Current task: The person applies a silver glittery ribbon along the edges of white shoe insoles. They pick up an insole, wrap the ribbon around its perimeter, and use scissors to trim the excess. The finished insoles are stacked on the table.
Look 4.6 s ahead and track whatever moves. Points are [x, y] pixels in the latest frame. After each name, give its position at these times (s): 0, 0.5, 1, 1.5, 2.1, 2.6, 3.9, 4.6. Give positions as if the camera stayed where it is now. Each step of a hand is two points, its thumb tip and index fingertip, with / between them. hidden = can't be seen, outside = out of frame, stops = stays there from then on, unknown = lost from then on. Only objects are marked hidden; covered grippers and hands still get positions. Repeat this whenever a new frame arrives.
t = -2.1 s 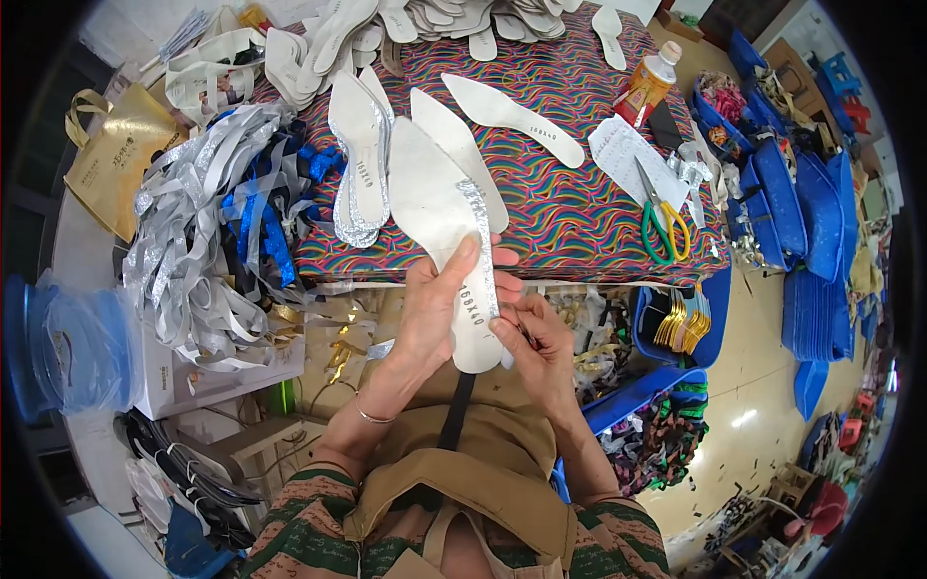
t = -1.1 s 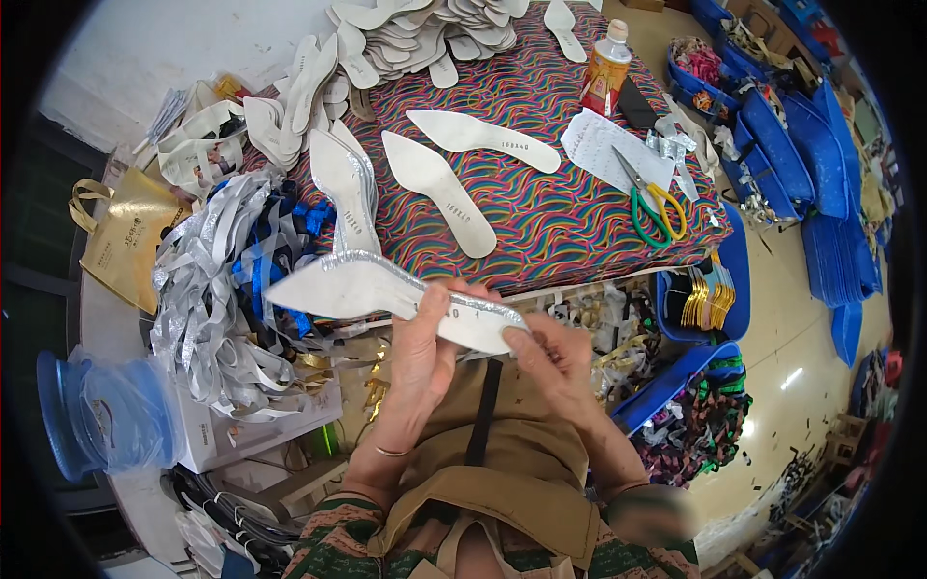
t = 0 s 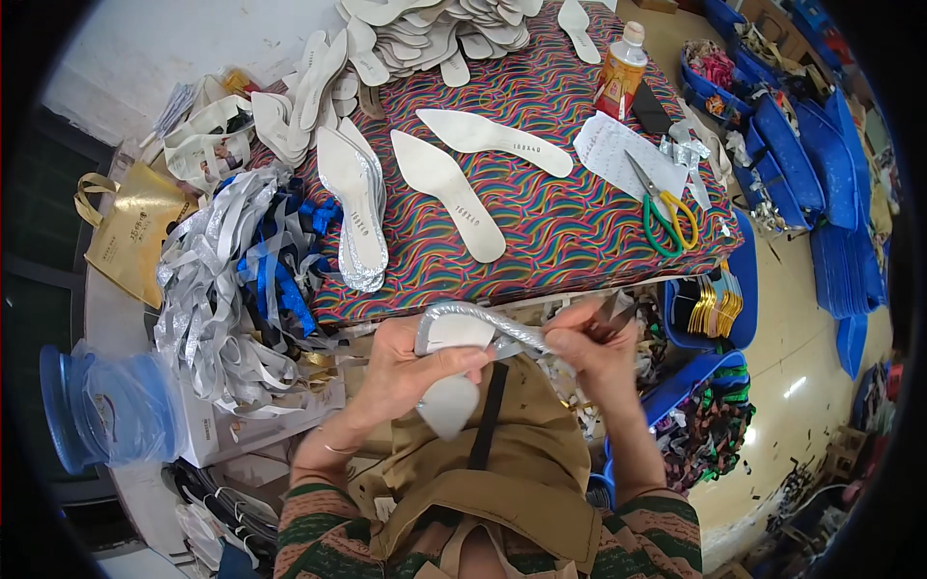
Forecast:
white pointed insole: [452, 365] [465, 358] [484, 344] [458, 315] [422, 270] [435, 274] [435, 308] [491, 333]
short silver glitter ribbon: [519, 333] [484, 333] [505, 331] [512, 337] [564, 252] [516, 215] [515, 241] [515, 241]
small metal thread snips: [611, 314] [540, 365] [555, 355] [573, 364] [684, 234] [503, 274] hidden [576, 309]
left hand: [478, 355]/[490, 340] [453, 286]/[486, 284] [509, 341]/[524, 288] [488, 315]/[502, 302] [417, 229]/[427, 227] [417, 238]/[430, 234] [461, 295]/[472, 292] [519, 354]/[527, 332]
right hand: [547, 340]/[556, 330] [496, 373]/[495, 367] [506, 362]/[514, 356] [532, 367]/[524, 345] [655, 245]/[652, 239] [520, 282]/[502, 290] [534, 328]/[534, 336] [537, 306]/[537, 314]

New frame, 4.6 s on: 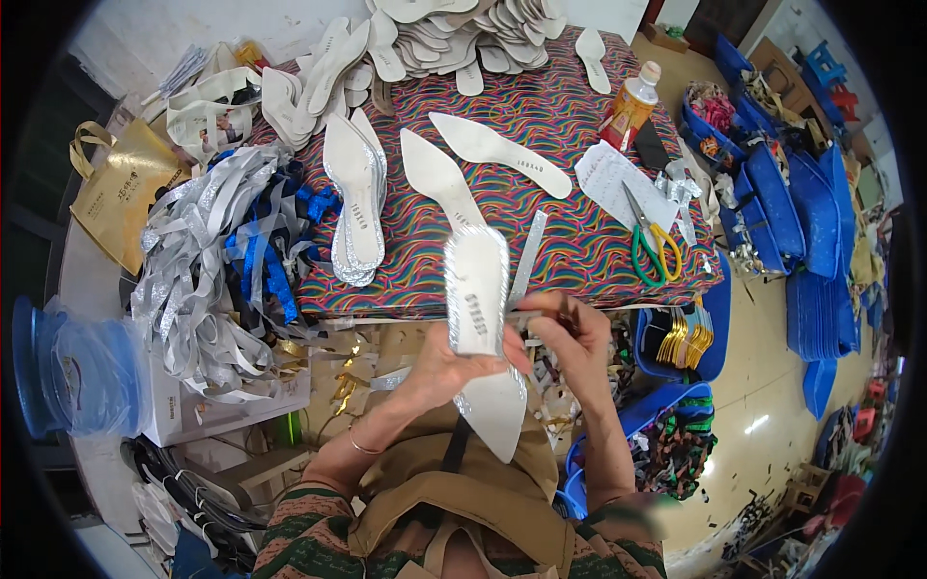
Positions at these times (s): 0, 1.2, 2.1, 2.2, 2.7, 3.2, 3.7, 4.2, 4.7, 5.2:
white pointed insole: [482, 340] [491, 341] [483, 327] [468, 309] [476, 286] [499, 305] [372, 179] stops
long silver glitter ribbon: [391, 379] [391, 379] [391, 379] [391, 379] [391, 379] [391, 379] [391, 379] [391, 379] [382, 387] [294, 397]
small metal thread snips: [568, 324] [563, 274] [539, 305] [535, 326] [560, 312] [588, 295] [576, 344] [568, 373] [498, 377] [426, 378]
left hand: [508, 363]/[517, 342] [485, 315]/[538, 335] [474, 301]/[496, 314] [449, 275]/[489, 287] [453, 273]/[500, 267] [433, 294]/[430, 269] [350, 214]/[341, 190] [368, 358]/[371, 350] [379, 372]/[391, 379] [299, 374]/[294, 347]
right hand: [531, 318]/[530, 326] [528, 265]/[529, 277] [500, 313]/[497, 302] [501, 327]/[494, 324] [510, 346]/[505, 360] [564, 305]/[545, 311] [544, 288]/[540, 265] [572, 381]/[571, 367] [402, 377]/[400, 369] [421, 395]/[425, 390]

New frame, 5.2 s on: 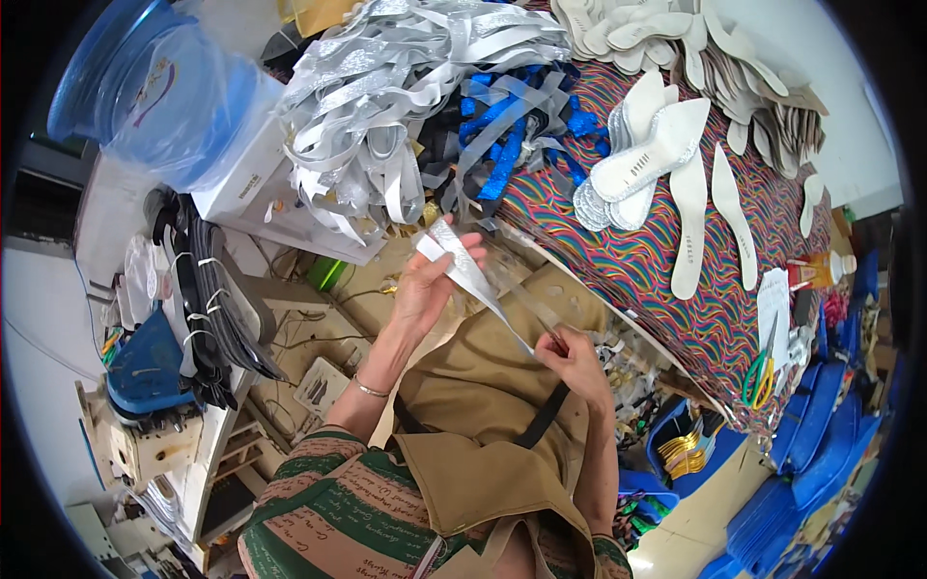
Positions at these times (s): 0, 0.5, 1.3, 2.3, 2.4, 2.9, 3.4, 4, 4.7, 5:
white pointed insole: [691, 217] [691, 217] [691, 217] [691, 217] [691, 217] [691, 217] [690, 211] [671, 344] [677, 357] [686, 334]
long silver glitter ribbon: [478, 287] [571, 344] [693, 438] [861, 383] [851, 386] [830, 353] [804, 330] [877, 407] [855, 441] [854, 419]
small metal thread snips: [556, 340] [590, 287] hidden hidden [713, 380] [751, 355] [743, 335] [715, 390] [735, 384] [713, 367]
left hand: [452, 253]/[454, 222] [503, 295]/[511, 262] [413, 286]/[389, 294] [708, 337]/[713, 362] [705, 350]/[718, 376] [682, 232]/[663, 192] [694, 230]/[676, 173] [680, 346]/[685, 338] [691, 364]/[687, 360] [705, 327]/[707, 318]
right hand: [541, 351]/[544, 349] [558, 291]/[562, 284] [804, 498]/[816, 488] [676, 394]/[677, 381] [699, 370]/[692, 357] [731, 337]/[735, 341] [728, 323]/[724, 315] [701, 369]/[705, 360] [702, 374]/[704, 373] [694, 367]/[694, 347]

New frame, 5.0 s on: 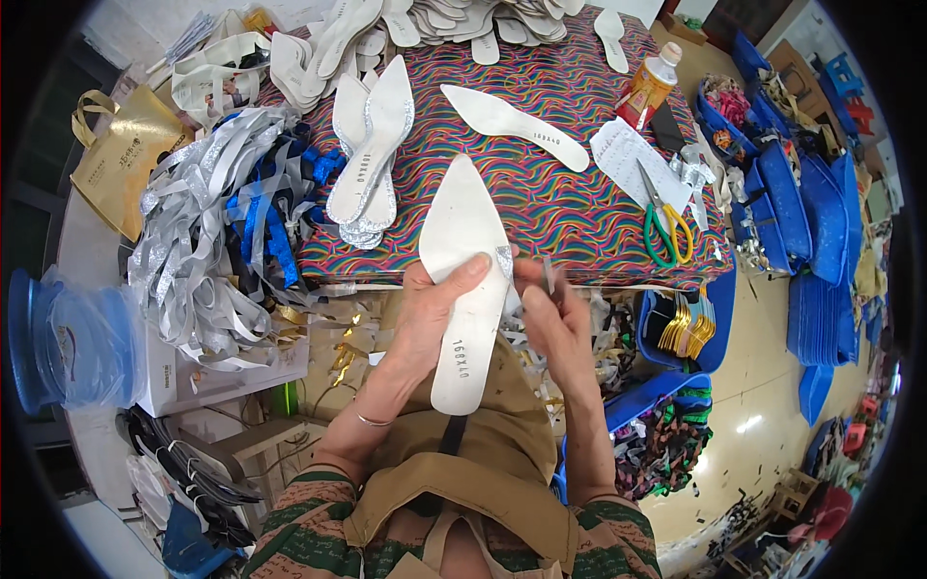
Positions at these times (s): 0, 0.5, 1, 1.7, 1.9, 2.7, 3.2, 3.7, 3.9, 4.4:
white pointed insole: [468, 282] [474, 264] [467, 227] [504, 273] [472, 235] [430, 272] [469, 335] [419, 312] [474, 346] [490, 337]
long silver glitter ribbon: [510, 289] [510, 296] [506, 295] [533, 289] [506, 252] [506, 293] [502, 333] [515, 338] [539, 346] [497, 319]
small metal thread snips: [550, 281] [529, 343] [546, 315] [570, 272] [561, 284] [567, 353] [553, 355] [622, 332] [650, 322] [549, 361]
left hand: [485, 260]/[495, 246] [490, 238]/[503, 229] [493, 254]/[513, 269] [534, 327]/[540, 320] [516, 284]/[518, 276] [478, 268]/[493, 265] [463, 371]/[469, 338] [434, 336]/[457, 313] [495, 371]/[496, 353] [493, 279]/[521, 270]
right hand: [523, 297]/[512, 278] [507, 325]/[503, 322] [512, 337]/[512, 333] [535, 270]/[543, 274] [522, 290]/[520, 284] [530, 337]/[527, 326] [524, 356]/[522, 337] [563, 339]/[567, 330] [592, 338]/[601, 327] [501, 361]/[503, 357]

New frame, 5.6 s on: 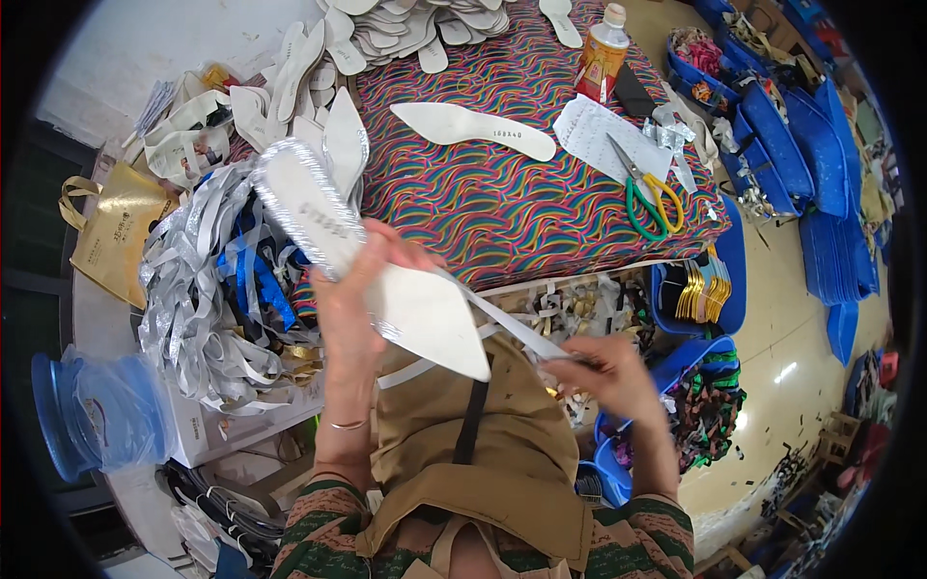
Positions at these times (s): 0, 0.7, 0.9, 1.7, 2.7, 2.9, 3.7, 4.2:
white pointed insole: [374, 272] [371, 276] [377, 277] [388, 300] [424, 300] [433, 304] [487, 342] [494, 326]
long silver glitter ribbon: [507, 321] [546, 190] [547, 183] [549, 194] [564, 162] stops
small metal thread snips: [582, 362] [509, 277] [486, 251] [461, 284] [518, 332] [526, 340] [545, 256] [556, 218]
left hand: [379, 239]/[389, 233] [343, 245]/[352, 240] [349, 245]/[358, 240] [361, 269]/[372, 261] [454, 304]/[451, 272] [470, 319]/[470, 275] [505, 349]/[507, 335] [475, 296]/[536, 322]
right hand: [553, 370]/[552, 366] [665, 45]/[661, 45] [507, 255]/[488, 266] [472, 299]/[461, 295] [488, 330]/[515, 341] [497, 337]/[525, 350] [503, 271]/[512, 277] [536, 206]/[517, 228]

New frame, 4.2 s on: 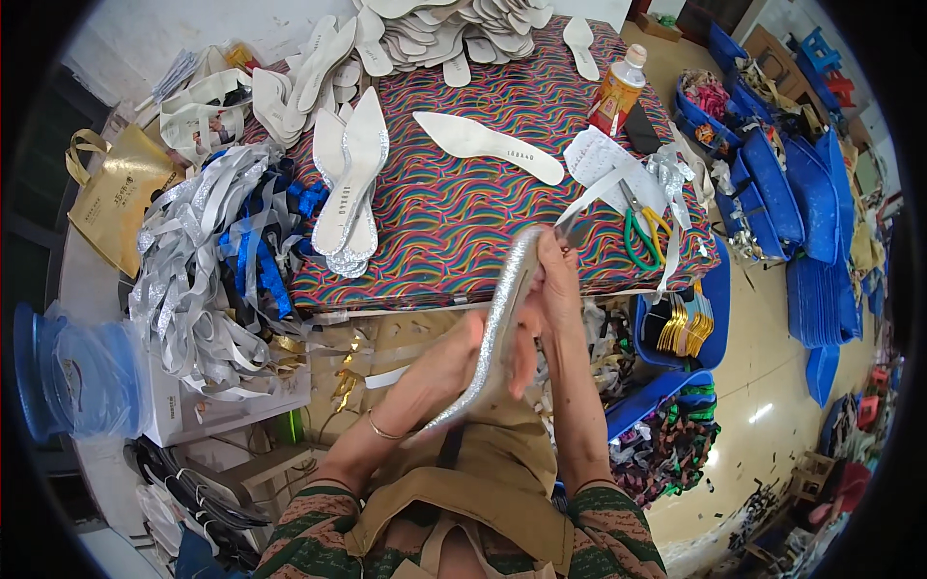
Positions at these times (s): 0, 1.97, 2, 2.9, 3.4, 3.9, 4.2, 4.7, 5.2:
white pointed insole: [497, 333] [340, 184] [340, 184] [395, 214] [296, 229] [285, 213] [261, 222] [242, 243] [345, 193]
stack of silver-edged insoles: [353, 232] [349, 188] [349, 188] [382, 202] [292, 204] [305, 213] [277, 220] [258, 235] [346, 196]
long silver glitter ribbon: [601, 185] [601, 185] [601, 185] [601, 185] [601, 185] [601, 185] [601, 185] [601, 185] [581, 195]
small metal thread snips: [565, 239] [414, 220] [410, 218] [514, 217] [514, 217] [384, 183] [337, 195] [342, 143] hidden
shiny blue ribbon: [265, 246] [265, 246] [265, 246] [265, 246] [260, 247] [335, 193] [316, 201] [303, 167] [276, 197]
left hand: [484, 301]/[537, 332] [358, 189]/[318, 184] [353, 187]/[318, 189] [396, 223]/[356, 184] [320, 218]/[312, 196] [286, 197]/[316, 193] [267, 208]/[291, 201] [235, 226]/[287, 217] [355, 184]/[353, 206]
right hand: [548, 225]/[527, 244] [390, 236]/[389, 230] [390, 233]/[389, 227] [488, 217]/[483, 210] [487, 219]/[483, 211] [366, 201]/[363, 174] [326, 213]/[325, 207] [323, 156]/[328, 146] [537, 252]/[525, 234]

